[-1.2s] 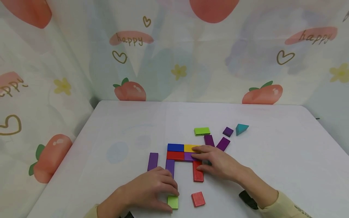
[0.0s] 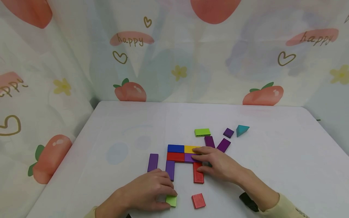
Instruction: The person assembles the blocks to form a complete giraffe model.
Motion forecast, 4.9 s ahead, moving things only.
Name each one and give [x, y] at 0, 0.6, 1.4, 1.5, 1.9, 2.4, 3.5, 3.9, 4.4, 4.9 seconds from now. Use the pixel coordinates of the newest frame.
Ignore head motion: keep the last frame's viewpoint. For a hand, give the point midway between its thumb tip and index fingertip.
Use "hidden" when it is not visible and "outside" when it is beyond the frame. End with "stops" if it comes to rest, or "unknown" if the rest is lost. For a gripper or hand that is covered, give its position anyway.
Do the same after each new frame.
lime green square block: [171, 201] [169, 197] [168, 189] [168, 188] stops
left hand: [181, 201] [177, 197] [175, 191] [175, 190] [175, 189] [175, 188] [178, 178] [181, 171] [182, 166] [180, 168]

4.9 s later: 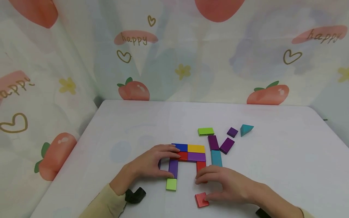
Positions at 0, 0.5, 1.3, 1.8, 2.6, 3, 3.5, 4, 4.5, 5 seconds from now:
red square block: [202, 200] [202, 201] [205, 196] [205, 193] [204, 187] stops
right hand: [206, 190] [208, 201] [207, 177] [205, 174] [204, 170] [203, 171] [204, 169] [218, 157] [222, 160] [220, 158]

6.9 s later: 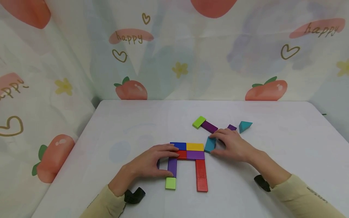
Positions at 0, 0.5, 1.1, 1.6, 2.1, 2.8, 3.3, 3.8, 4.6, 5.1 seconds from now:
right hand: [216, 145] [216, 145] [219, 128] [217, 127] [220, 125] [219, 127] [221, 125] [221, 125] [220, 126] [219, 128]

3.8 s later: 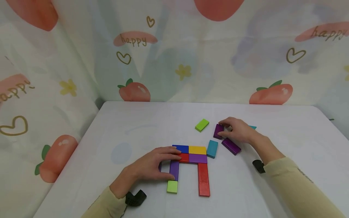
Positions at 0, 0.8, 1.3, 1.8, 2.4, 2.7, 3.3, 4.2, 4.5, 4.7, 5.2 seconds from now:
dark purple rectangular block: [231, 147] [231, 147] [231, 147] [231, 147] [231, 147] [231, 147] [231, 147] [231, 147] [231, 147] [230, 147] [232, 154]
right hand: [224, 129] [223, 130] [222, 131] [221, 133] [221, 133] [220, 134] [228, 134] [235, 146] [236, 147] [235, 146] [234, 149]

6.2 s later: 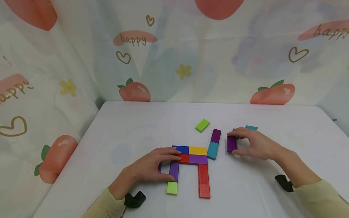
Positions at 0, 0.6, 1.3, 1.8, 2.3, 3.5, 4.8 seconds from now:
dark purple rectangular block: [232, 144] [224, 123] [220, 121] [220, 122] [220, 123] stops
right hand: [236, 143] [229, 124] [225, 121] [226, 119] [226, 121] [225, 121] [216, 121]

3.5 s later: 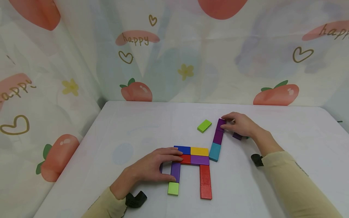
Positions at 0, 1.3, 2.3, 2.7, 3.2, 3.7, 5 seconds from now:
lime green rectangular block: [204, 125] [204, 125] [204, 125] [205, 126] [206, 122] [217, 113] [224, 114]
right hand: [227, 122] [219, 121] [212, 124] [209, 125] [212, 121] [222, 113] [230, 113]

